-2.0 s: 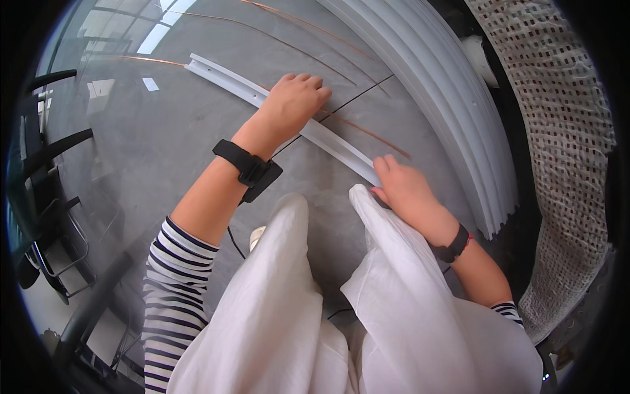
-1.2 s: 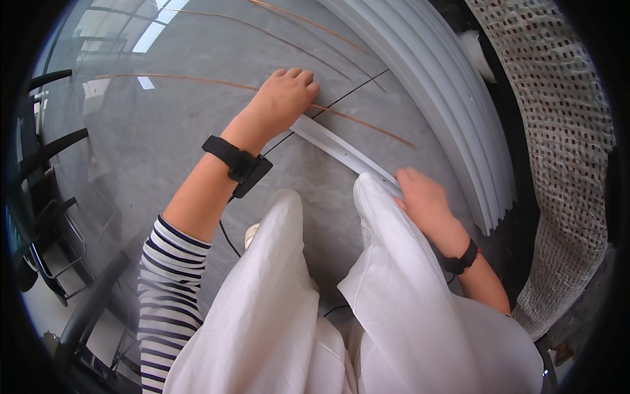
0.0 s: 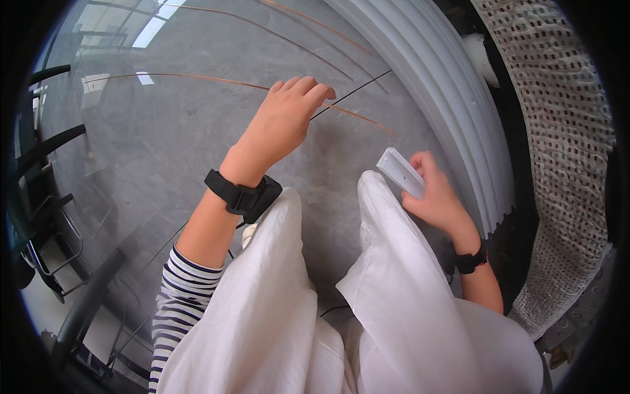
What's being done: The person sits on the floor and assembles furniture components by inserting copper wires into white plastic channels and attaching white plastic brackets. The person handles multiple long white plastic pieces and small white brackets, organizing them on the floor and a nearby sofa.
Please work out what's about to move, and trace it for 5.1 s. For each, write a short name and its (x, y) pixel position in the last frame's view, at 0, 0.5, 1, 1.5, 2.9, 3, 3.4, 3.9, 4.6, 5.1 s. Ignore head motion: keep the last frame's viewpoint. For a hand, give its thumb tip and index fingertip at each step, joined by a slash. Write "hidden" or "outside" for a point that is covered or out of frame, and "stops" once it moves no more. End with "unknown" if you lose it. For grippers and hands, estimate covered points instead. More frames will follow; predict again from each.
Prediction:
white plastic channel: (407, 175) (403, 193) (405, 196) (403, 203) (399, 205) stops
thin copper strip: (241, 84) (234, 114) (223, 125) (227, 119) stops
left hand: (314, 109)/(324, 104) (334, 148)/(333, 145) (326, 152)/(328, 146) (335, 172)/(326, 170) (334, 171)/(327, 168) unknown
right hand: (402, 192)/(410, 169) (395, 212)/(392, 189) (396, 217)/(388, 182) (395, 224)/(385, 189) (391, 225)/(381, 190) stops

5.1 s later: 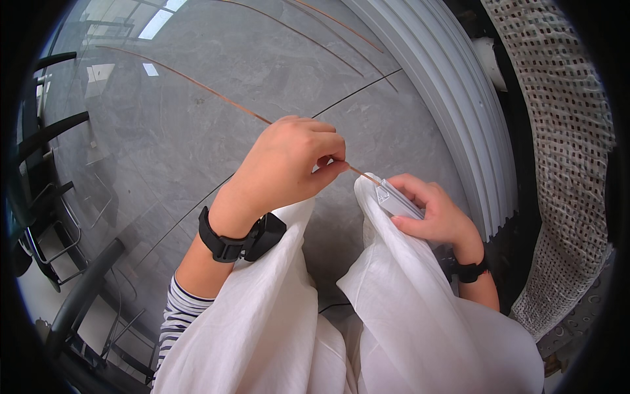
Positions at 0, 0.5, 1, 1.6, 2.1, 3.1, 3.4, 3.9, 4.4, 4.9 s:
white plastic channel: (401, 202) (400, 202) (396, 204) (393, 195) (391, 195) (390, 188) (389, 184) stops
thin copper strip: (236, 104) (237, 104) (246, 85) (242, 89) (247, 88) (257, 73) (267, 93) (319, 120) (345, 142) (358, 152)
left hand: (339, 168)/(331, 163) (339, 167)/(332, 164) (344, 166)/(336, 160) (344, 141)/(352, 106) (226, 73)/(239, 67) (294, 97)/(292, 103) (334, 128)/(332, 124) (351, 145)/(351, 145) (258, 74)/(268, 74) (305, 119)/(303, 103)
right hand: (393, 222)/(385, 189) (393, 222)/(384, 188) (388, 223)/(380, 191) (382, 213)/(378, 183) (380, 212)/(376, 184) (378, 205)/(378, 173) (377, 201)/(378, 170) stops

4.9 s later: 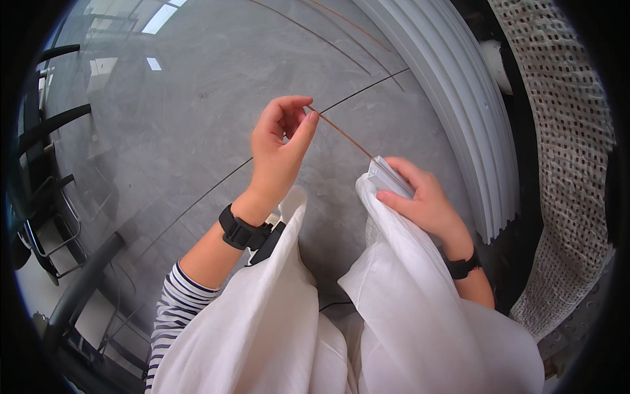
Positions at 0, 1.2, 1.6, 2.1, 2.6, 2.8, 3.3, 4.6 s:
white plastic channel: (393, 179) (408, 172) (406, 176) (407, 176) (406, 177) (402, 177) (401, 176) (401, 172)
thin copper strip: (287, 18) (259, 63) (261, 77) (261, 80) (263, 80) (272, 80) (269, 80) (279, 77)
left hand: (310, 115)/(308, 99) (353, 130)/(354, 128) (368, 154)/(367, 151) (369, 156)/(370, 152) (369, 157)/(370, 153) (373, 165)/(377, 159) (246, 67)/(258, 63) (292, 80)/(305, 82)
right hand: (379, 196)/(381, 165) (391, 182)/(411, 160) (391, 183)/(413, 164) (392, 183)/(415, 165) (391, 184)/(413, 166) (387, 185)/(409, 166) (387, 181)/(405, 163) (384, 182)/(393, 153)

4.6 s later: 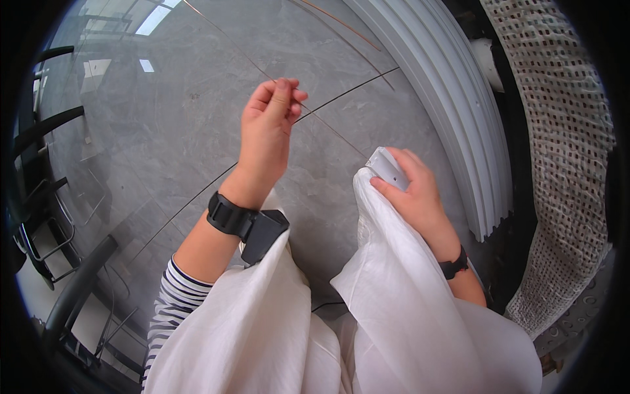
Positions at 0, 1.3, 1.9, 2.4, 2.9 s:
thin copper strip: (268, 78) (305, 110) (354, 151) (349, 145) (356, 158)
left hand: (281, 81)/(295, 83) (255, 65)/(258, 69) (351, 143)/(344, 149) (314, 102)/(310, 109) (359, 158)/(354, 159)

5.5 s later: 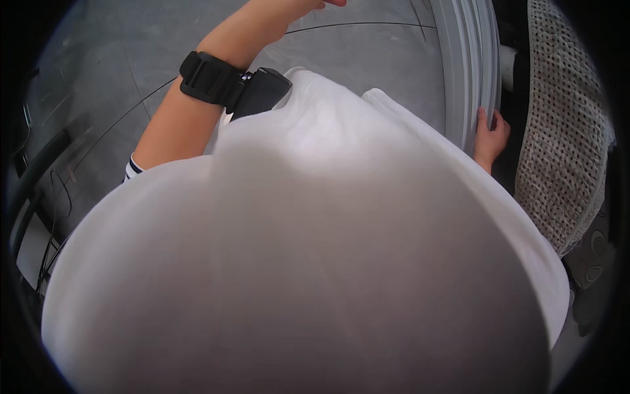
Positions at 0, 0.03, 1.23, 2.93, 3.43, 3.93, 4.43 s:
white plastic channel: (486, 74) (488, 75) (488, 26) hidden hidden hidden hidden
white plastic channel: hidden hidden hidden (484, 326) (487, 326) (528, 324) (540, 270)
left hand: outside outside (354, 27)/(356, 29) unknown
right hand: (481, 111)/(497, 114) (481, 111)/(495, 113) (469, 142)/(486, 132) (493, 309)/(500, 308) (497, 301)/(502, 302) (527, 277)/(546, 274) (527, 272)/(536, 273)

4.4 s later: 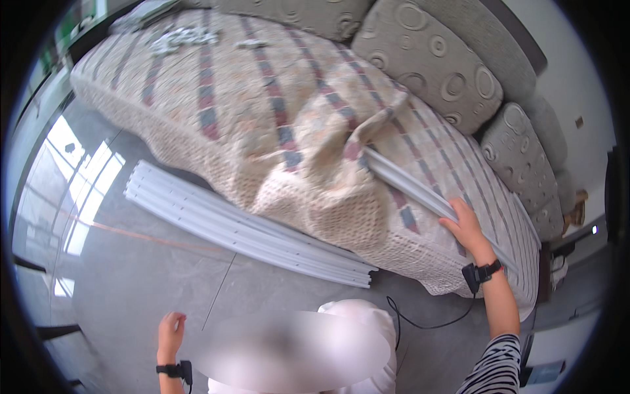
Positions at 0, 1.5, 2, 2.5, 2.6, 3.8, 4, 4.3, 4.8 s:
white plastic channel: (441, 206) (267, 295) (273, 286) (277, 287) (277, 286) (272, 293) stops
thin copper strip: hidden (181, 251) (181, 251) (173, 272) (171, 280) (181, 287) stops
left hand: (183, 320)/(183, 320) (204, 291)/(206, 288) (230, 289)/(230, 281) (226, 278)/(225, 277) (225, 281)/(224, 280) (231, 290)/(230, 289) stops
right hand: (441, 221)/(448, 205) (301, 306)/(305, 293) (277, 293)/(275, 282) (278, 296)/(275, 283) (279, 295)/(275, 283) (275, 301)/(268, 294) stops

